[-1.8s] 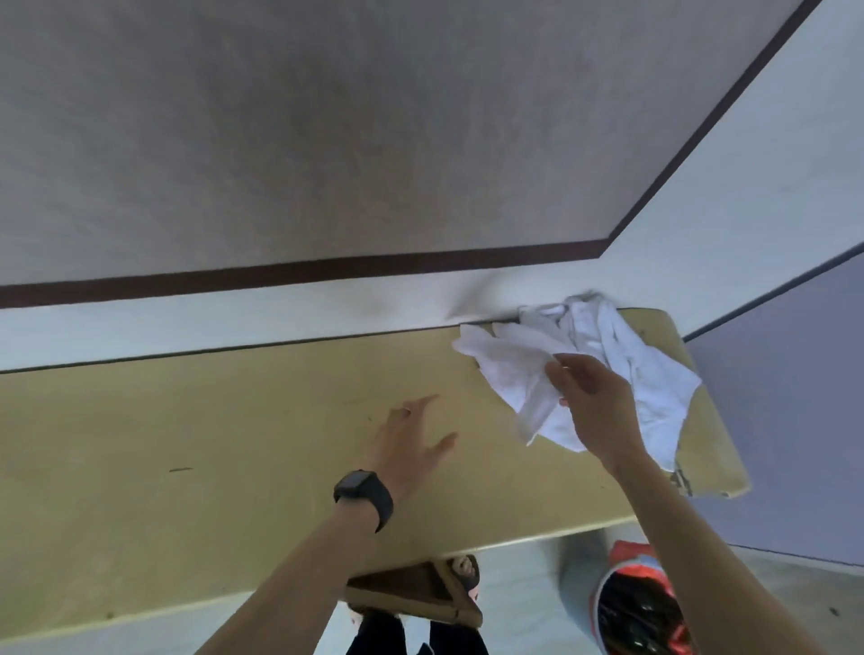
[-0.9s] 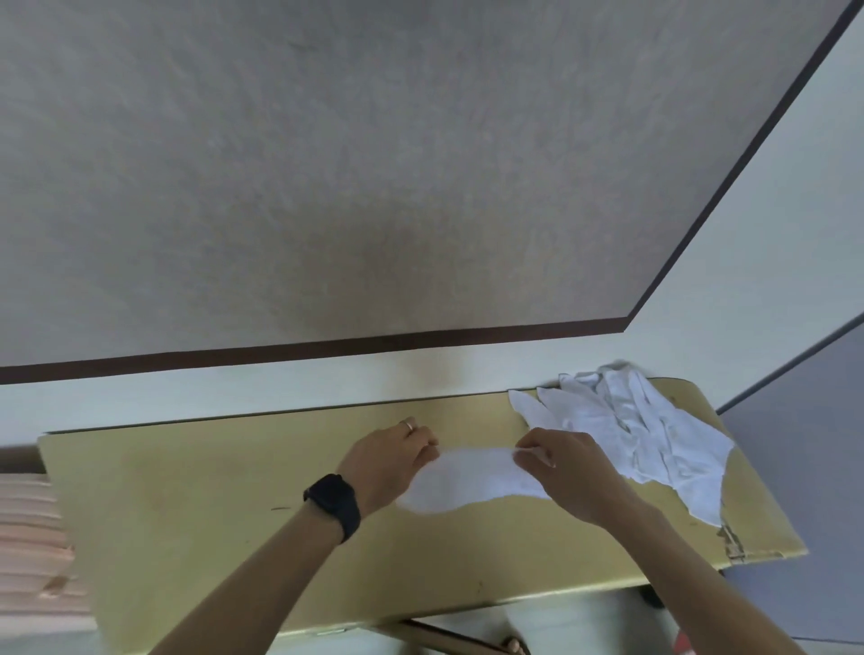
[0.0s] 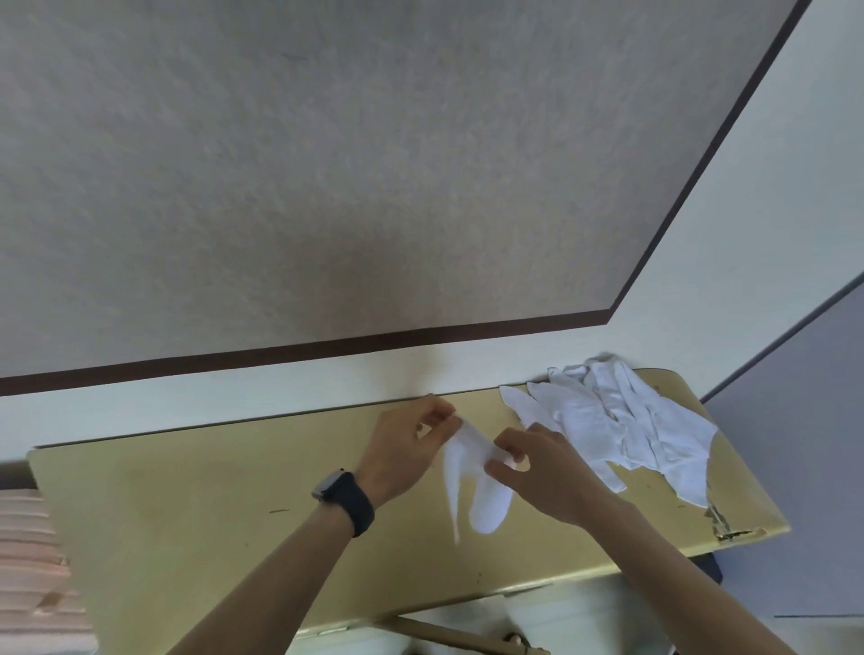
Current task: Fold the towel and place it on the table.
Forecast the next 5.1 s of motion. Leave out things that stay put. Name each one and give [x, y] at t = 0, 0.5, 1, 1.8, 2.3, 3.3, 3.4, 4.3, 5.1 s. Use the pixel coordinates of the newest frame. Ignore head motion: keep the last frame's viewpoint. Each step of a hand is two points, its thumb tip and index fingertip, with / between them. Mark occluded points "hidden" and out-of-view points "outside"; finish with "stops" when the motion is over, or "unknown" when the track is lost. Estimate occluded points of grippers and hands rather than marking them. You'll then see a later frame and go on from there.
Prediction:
small white towel: [475, 475] [436, 483] [412, 418] [425, 535] [423, 530] [426, 529] [426, 529] [413, 491] [423, 538]
left hand: [454, 418]/[455, 420] [349, 430]/[350, 430] [321, 426]/[324, 424] [360, 545]/[361, 545] [357, 504]/[360, 497] [359, 502]/[357, 503] [360, 501]/[356, 502] [395, 556]/[385, 546] [390, 607]/[406, 602]
right hand: [488, 464]/[493, 462] [508, 446]/[506, 449] [495, 425]/[495, 423] [490, 528]/[490, 528] [475, 486]/[471, 484] [477, 482]/[476, 483] [474, 482]/[479, 476] [435, 517]/[430, 499] [461, 598]/[452, 585]

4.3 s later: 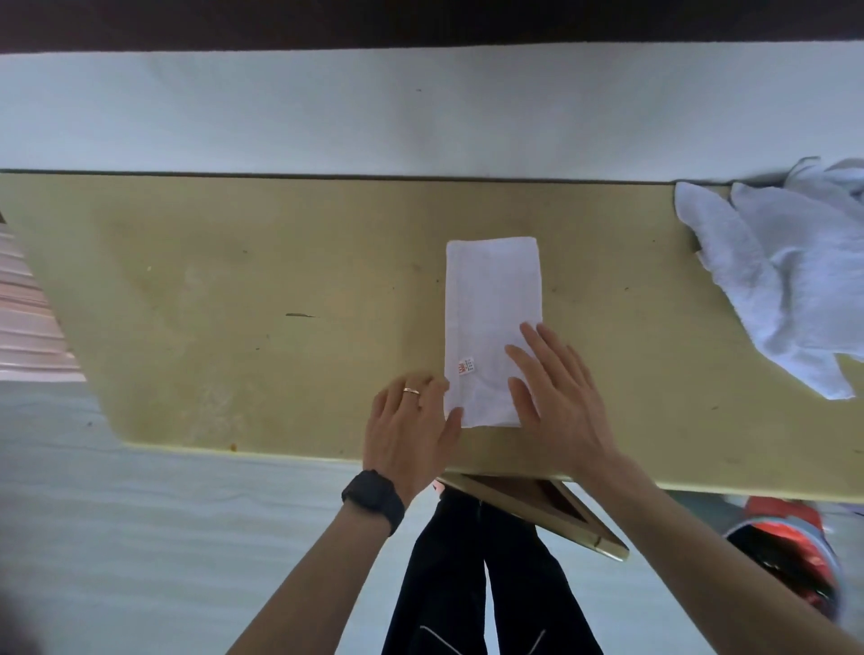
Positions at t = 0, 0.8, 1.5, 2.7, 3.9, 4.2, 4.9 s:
small white towel: [491, 328] [493, 390] [489, 361] [490, 350] [496, 361] [466, 357] hidden
left hand: [452, 411]/[439, 395] [437, 464]/[459, 467] [455, 322]/[452, 326] [485, 370]/[474, 330] [466, 341]/[449, 353] [433, 356]/[410, 344] unknown
right hand: [520, 377]/[516, 347] [532, 473]/[524, 458] [535, 323]/[529, 330] [507, 362]/[511, 329] [513, 346]/[517, 347] [500, 351]/[506, 338] unknown

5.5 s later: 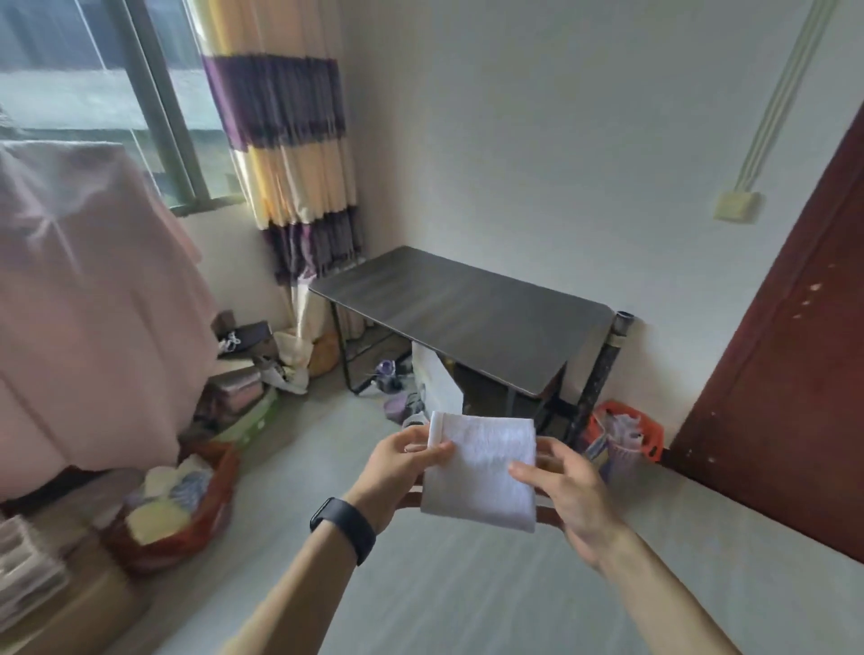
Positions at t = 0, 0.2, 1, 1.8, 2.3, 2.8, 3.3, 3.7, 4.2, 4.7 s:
small white towel: [481, 470] [430, 376] [353, 263] [372, 262] [373, 273] [376, 280] [376, 282] [375, 279] [375, 279] hidden
left hand: [455, 444]/[452, 441] [407, 360]/[405, 362] [338, 255]/[339, 258] [365, 255]/[365, 258] [370, 267]/[368, 267] [373, 274]/[373, 277] [371, 280]/[377, 274] [371, 281]/[379, 274] [411, 278]/[428, 272] [421, 291]/[447, 277]
right hand: [512, 466]/[513, 449] [456, 369]/[459, 358] [367, 257]/[370, 254] [381, 262]/[385, 261] [382, 272]/[387, 274] [385, 279]/[385, 281] [380, 282]/[390, 282] [381, 277]/[391, 277] [405, 283]/[419, 294] [384, 301]/[402, 315]

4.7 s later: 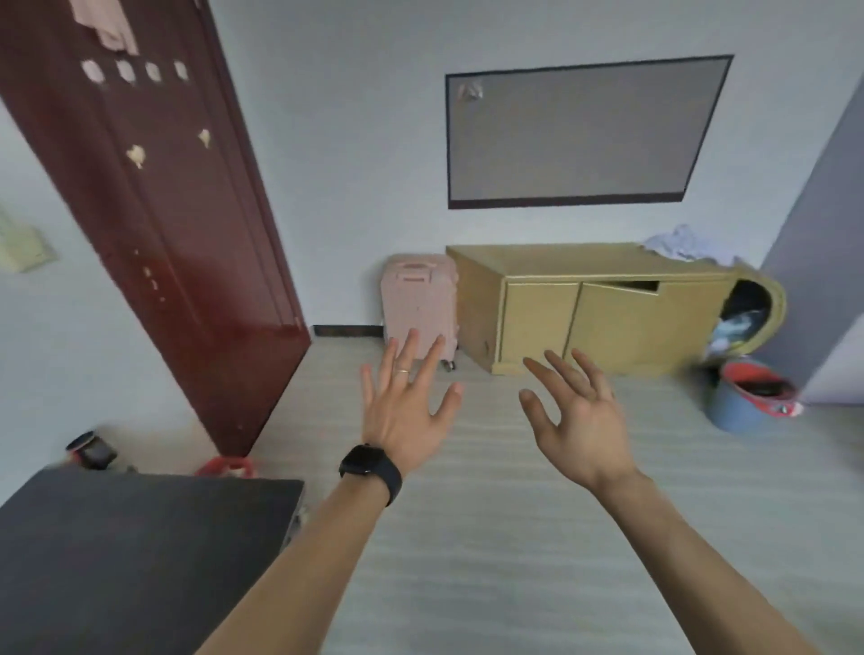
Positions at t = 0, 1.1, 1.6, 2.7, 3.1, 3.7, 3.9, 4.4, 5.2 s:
small white towel: hidden hidden hidden [673, 235] [673, 234] [661, 201] [652, 209] [629, 222] [614, 248]
left hand: [457, 383]/[441, 335] [670, 183]/[665, 166] [668, 184]/[663, 174] [645, 252]/[638, 247] [646, 256]/[636, 252] [655, 192]/[654, 194] [637, 192]/[638, 195] [611, 199]/[610, 204] [597, 249]/[599, 251]
right hand: [528, 392]/[529, 365] [730, 180]/[731, 178] [716, 183]/[718, 182] [688, 244]/[691, 243] [685, 232]/[686, 232] [667, 184]/[666, 183] [662, 194]/[663, 193] [656, 205]/[655, 209] [647, 249]/[644, 249]

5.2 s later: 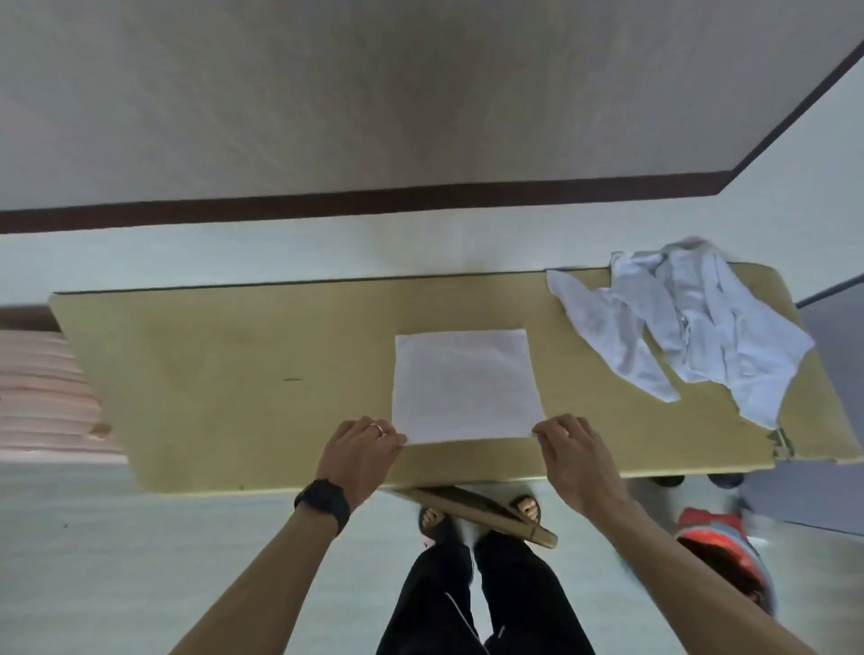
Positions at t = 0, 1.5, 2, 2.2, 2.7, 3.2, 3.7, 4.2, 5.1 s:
small white towel: [466, 386] [468, 419] [472, 416] [468, 398] [451, 380] [456, 422] [455, 399] [456, 389] [459, 390]
left hand: [392, 450]/[398, 450] [399, 389]/[402, 387] [421, 411]/[423, 402] [413, 426]/[419, 414] [442, 472]/[443, 442] [422, 482]/[439, 481] [435, 387]/[430, 381] [430, 354]/[429, 351] [436, 360]/[417, 361]
right hand: [547, 442]/[539, 436] [527, 371]/[530, 375] [480, 423]/[489, 413] [472, 394]/[479, 379] [470, 470]/[474, 429] [483, 493]/[478, 478] [474, 382]/[477, 383] [483, 356]/[481, 365] [475, 365]/[492, 366]

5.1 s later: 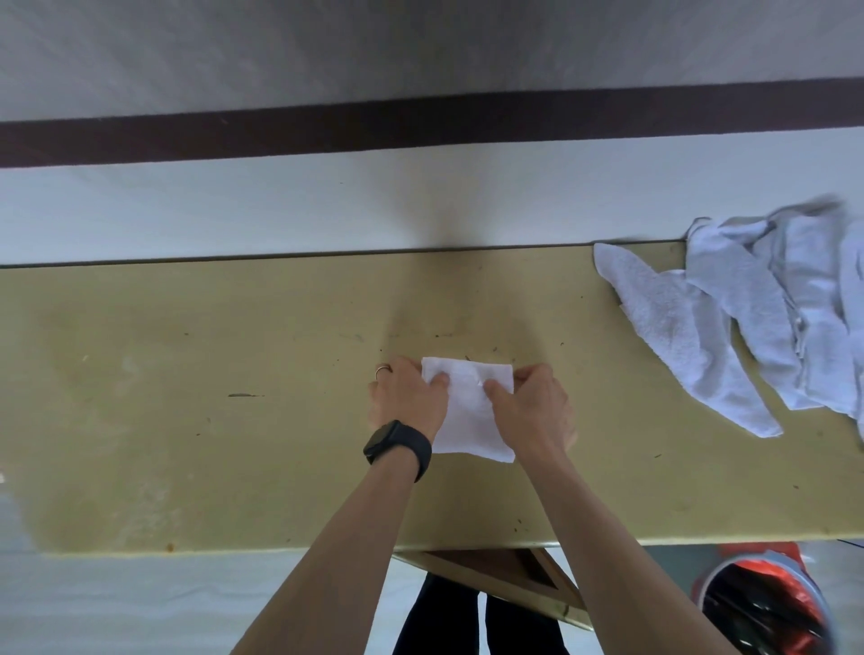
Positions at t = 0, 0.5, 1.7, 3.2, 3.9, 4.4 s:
right hand: [494, 379]/[518, 380] [494, 388]/[500, 384] unknown

